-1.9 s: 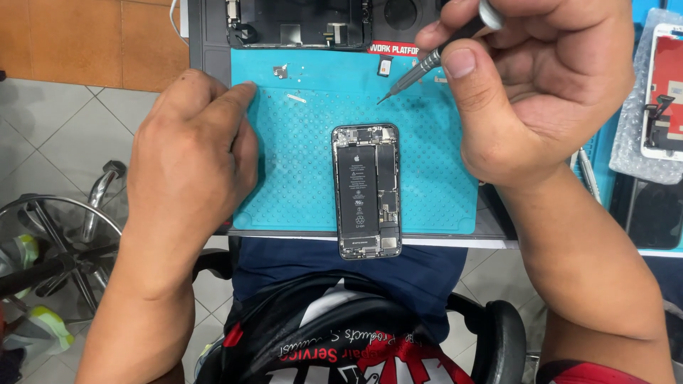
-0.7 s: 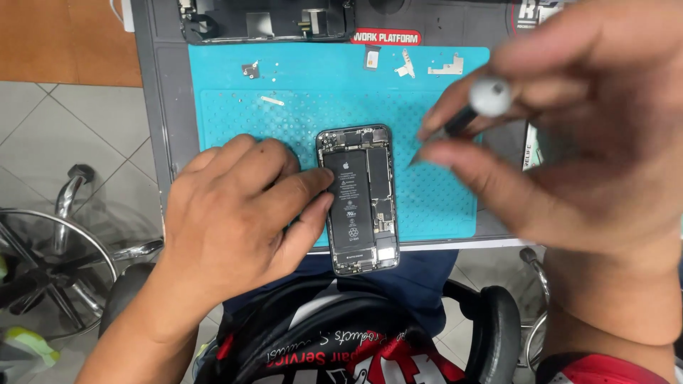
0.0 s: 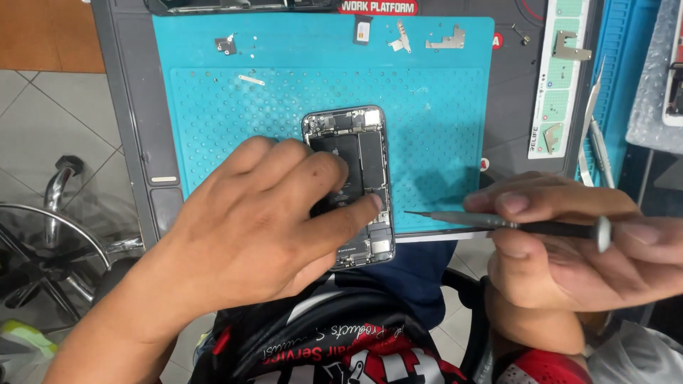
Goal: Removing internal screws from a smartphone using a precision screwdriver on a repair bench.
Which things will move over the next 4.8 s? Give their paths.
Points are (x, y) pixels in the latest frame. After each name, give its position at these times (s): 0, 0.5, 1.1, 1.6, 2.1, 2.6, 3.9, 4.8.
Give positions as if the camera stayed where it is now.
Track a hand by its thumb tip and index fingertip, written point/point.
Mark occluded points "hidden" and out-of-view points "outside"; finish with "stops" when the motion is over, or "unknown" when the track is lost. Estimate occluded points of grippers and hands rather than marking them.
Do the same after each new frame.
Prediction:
silver precision screwdriver with black grip: (510, 224) (518, 201) (522, 203) (527, 203) outside (633, 160) (612, 148) (625, 157)
left hand: (345, 223)/(371, 202) (366, 230)/(352, 224) (363, 210)/(340, 243) (367, 206)/(345, 226) (322, 237)/(317, 228) (329, 227)/(316, 228) (331, 226)/(318, 226) (328, 226)/(319, 223)
right hand: (512, 227)/(637, 229) (540, 197)/(628, 195) (538, 203)/(623, 192) (546, 204)/(632, 191) outside (615, 183)/(626, 179) (600, 159)/(613, 163) unknown

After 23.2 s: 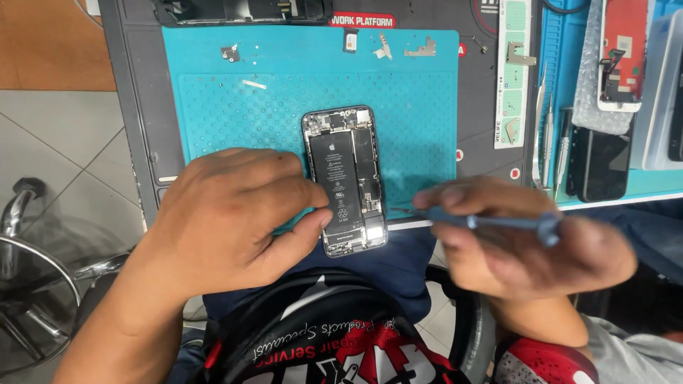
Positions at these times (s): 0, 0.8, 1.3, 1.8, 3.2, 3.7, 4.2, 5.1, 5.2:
blue precision screwdriver: (470, 221) (420, 232) (411, 236) (415, 246) (422, 240) (417, 225) (443, 230) (451, 81) (452, 71)
left hand: (322, 211)/(318, 208) (323, 213)/(322, 208) (324, 215)/(318, 210) (323, 215)/(316, 211) (330, 214)/(325, 207) (350, 217)/(344, 209) (360, 234)/(348, 207) (289, 104)/(264, 109) (291, 87)/(261, 103)
right hand: (568, 206)/(466, 226) (397, 246)/(464, 243) (417, 255)/(471, 269) (428, 268)/(484, 283) (421, 269)/(463, 257) (468, 243)/(483, 233) (487, 256)/(531, 237) (464, 80)/(527, 35) (449, 71)/(514, 19)

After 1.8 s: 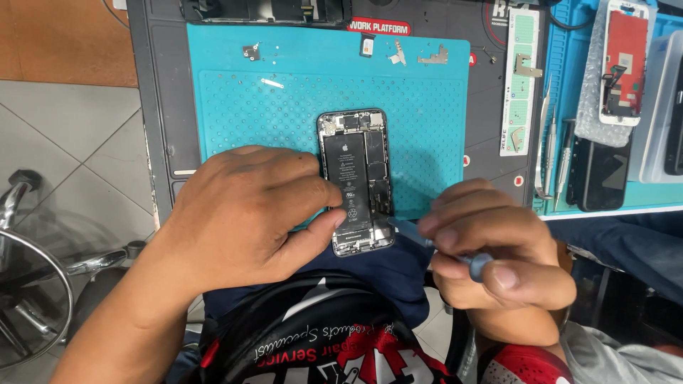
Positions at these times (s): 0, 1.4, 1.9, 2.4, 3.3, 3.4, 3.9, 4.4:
blue precision screwdriver: (429, 242) (438, 236) (430, 222) (457, 227) (469, 84) (469, 75) (472, 83) (443, 103)
left hand: (337, 211)/(328, 207) (343, 210)/(337, 204) (362, 214)/(355, 206) (371, 231)/(359, 205) (306, 101)/(282, 105) (307, 86)/(278, 99) (286, 82)/(298, 98) (327, 65)/(339, 63)
right hand: (440, 265)/(498, 279) (435, 265)/(479, 253) (479, 242)/(496, 231) (499, 254)/(545, 235) (481, 83)/(544, 42) (465, 75)/(532, 27) (488, 85)/(577, 54) (456, 105)/(516, 76)

